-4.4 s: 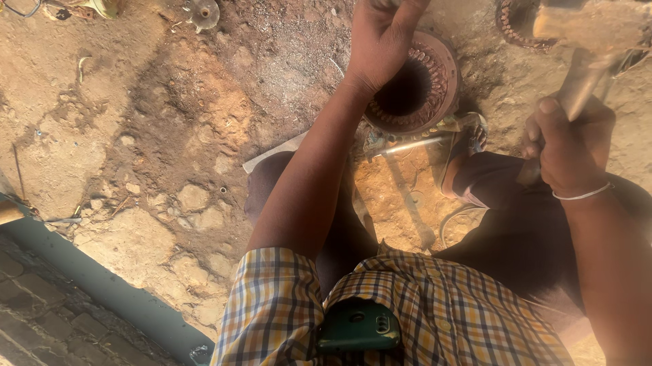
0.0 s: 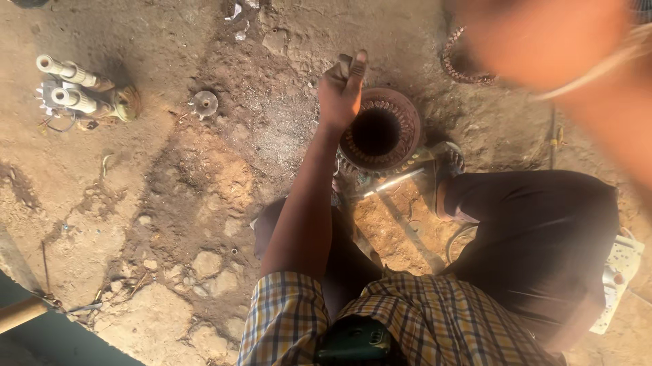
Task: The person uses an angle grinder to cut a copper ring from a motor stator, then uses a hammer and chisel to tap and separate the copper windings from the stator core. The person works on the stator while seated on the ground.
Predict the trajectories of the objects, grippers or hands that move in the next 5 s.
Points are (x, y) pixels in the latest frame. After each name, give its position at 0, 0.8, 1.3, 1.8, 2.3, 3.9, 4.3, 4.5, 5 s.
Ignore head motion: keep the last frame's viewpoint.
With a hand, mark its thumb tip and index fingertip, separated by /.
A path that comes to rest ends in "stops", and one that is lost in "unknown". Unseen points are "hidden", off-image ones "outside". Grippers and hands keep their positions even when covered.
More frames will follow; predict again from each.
dark-handled lump hammer: hidden (525, 92) (512, 94) (503, 93) (496, 98) (374, 67) (378, 62) stops
steel chisel: (345, 67) (327, 72) (331, 73) (330, 74) (330, 74) hidden (339, 67) stops
left hand: (361, 57)/(352, 87) (346, 61)/(348, 93) (349, 63)/(355, 92) (348, 65)/(351, 98) (349, 66)/(354, 97) (356, 67)/(351, 66) (354, 58)/(352, 87) (357, 63)/(354, 61) (363, 61)/(356, 60)
right hand: (421, 21)/(450, 38) (504, 105)/(514, 105) (492, 105)/(500, 107) (484, 106)/(492, 108) (477, 107)/(487, 112) (389, 80)/(401, 56) (407, 47)/outside (389, 89)/(405, 56) (388, 71)/(408, 47)

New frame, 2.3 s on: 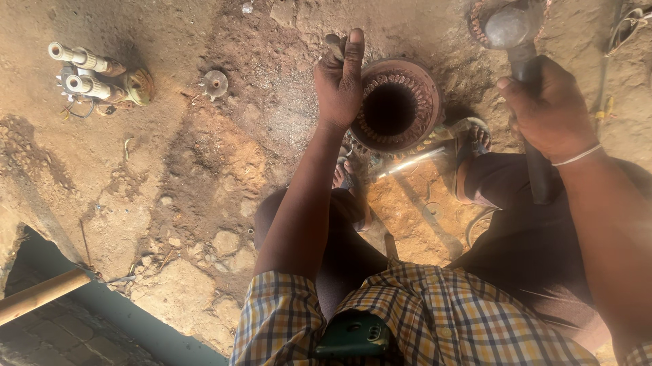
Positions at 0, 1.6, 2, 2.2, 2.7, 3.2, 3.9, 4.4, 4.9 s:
dark-handled lump hammer: (527, 71) (380, 41) (384, 35) (387, 32) (385, 33) outside (419, 70) (532, 62) (520, 67)
steel chisel: (335, 50) hidden (346, 40) (347, 41) (349, 43) (350, 45) (341, 60) (333, 72) (333, 72)
left hand: (355, 40)/(362, 74) (362, 41)/(358, 39) (363, 29)/(362, 63) (364, 36)/(363, 33) (371, 33)/(365, 31) (367, 28)/(365, 57) (377, 47)/(371, 65) (352, 50)/(358, 81) (353, 54)/(355, 84)
right hand: (503, 83)/(515, 88) (396, 56)/(412, 26) (414, 17)/outside (398, 66)/(417, 25) (397, 45)/(421, 14) (397, 28)/outside (427, 90)/(438, 62) (509, 72)/(520, 77) (498, 74)/(511, 79)

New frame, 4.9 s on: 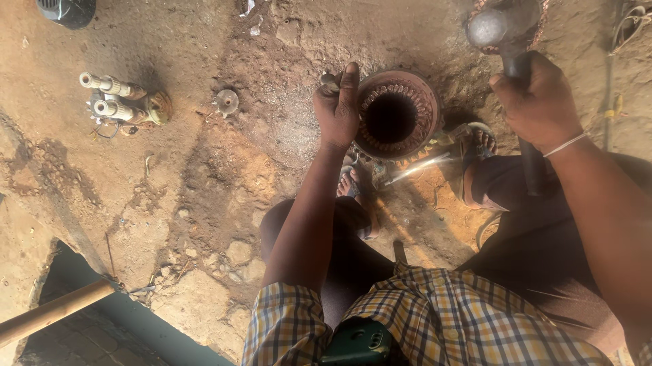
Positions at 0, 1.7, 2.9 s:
dark-handled lump hammer: (519, 71) outside (515, 75)
right hand: (497, 79)/(511, 83) (367, 33)/(390, 15) (493, 86)/(507, 90)

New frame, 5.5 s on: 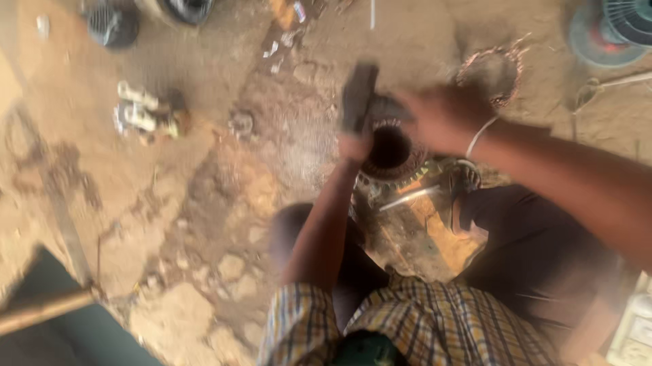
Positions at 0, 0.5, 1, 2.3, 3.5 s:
dark-handled lump hammer: (383, 107) (382, 111) (393, 108) (507, 95) (484, 111)
steel chisel: hidden hidden hidden (361, 74) (345, 69)
left hand: (368, 105)/(364, 105) (366, 106)/(362, 103) (375, 102)/(374, 115) (370, 63)/(372, 93) (353, 56)/(359, 87)
right hand: (399, 122)/(400, 91) (403, 124)/(399, 97) (406, 118)/(407, 95) (491, 115)/(495, 107) (473, 123)/(478, 110)

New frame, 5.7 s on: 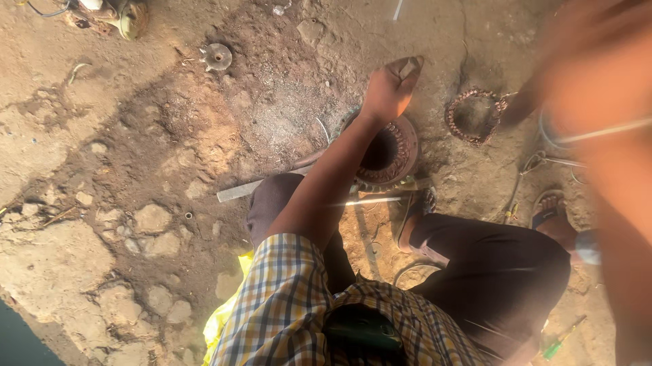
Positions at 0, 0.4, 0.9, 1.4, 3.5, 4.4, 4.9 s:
dark-handled lump hammer: hidden (503, 142) (513, 164) (500, 163) (453, 99) (474, 123) (482, 134)
left hand: (418, 67)/(418, 65) (422, 76)/(417, 81) (424, 71)/(418, 83) (425, 62)/(405, 93) (431, 83)/(423, 75) (430, 66)/(424, 70) (429, 70)/(421, 65)

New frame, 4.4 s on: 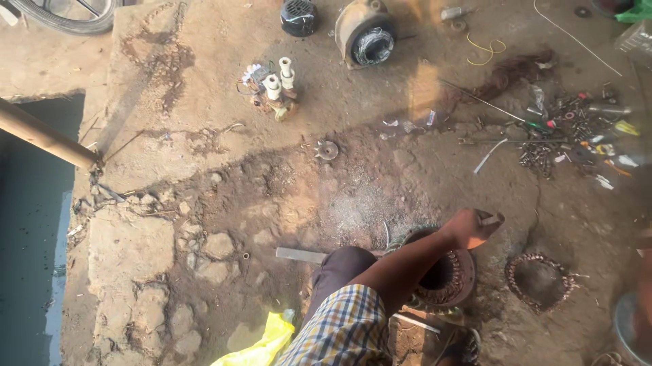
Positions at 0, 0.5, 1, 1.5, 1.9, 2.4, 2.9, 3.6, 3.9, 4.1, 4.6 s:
dark-handled lump hammer: (542, 285) (550, 300) (569, 350) (554, 339) (550, 335) (573, 320) (537, 270) outside outside outside (533, 264)
steel chisel: (488, 222) (490, 223) (495, 224) (495, 227) (495, 230) (503, 235) (502, 230) (500, 223) (494, 225) stops
left hand: (507, 221)/(501, 223) (505, 224)/(498, 218) (507, 227)/(501, 227) (510, 228)/(504, 227) (506, 235)/(502, 235) (517, 237)/(512, 236) (513, 252)/(513, 247) (520, 221)/(506, 235) (516, 224)/(499, 239) (513, 224)/(497, 237) (507, 225)/(502, 230)

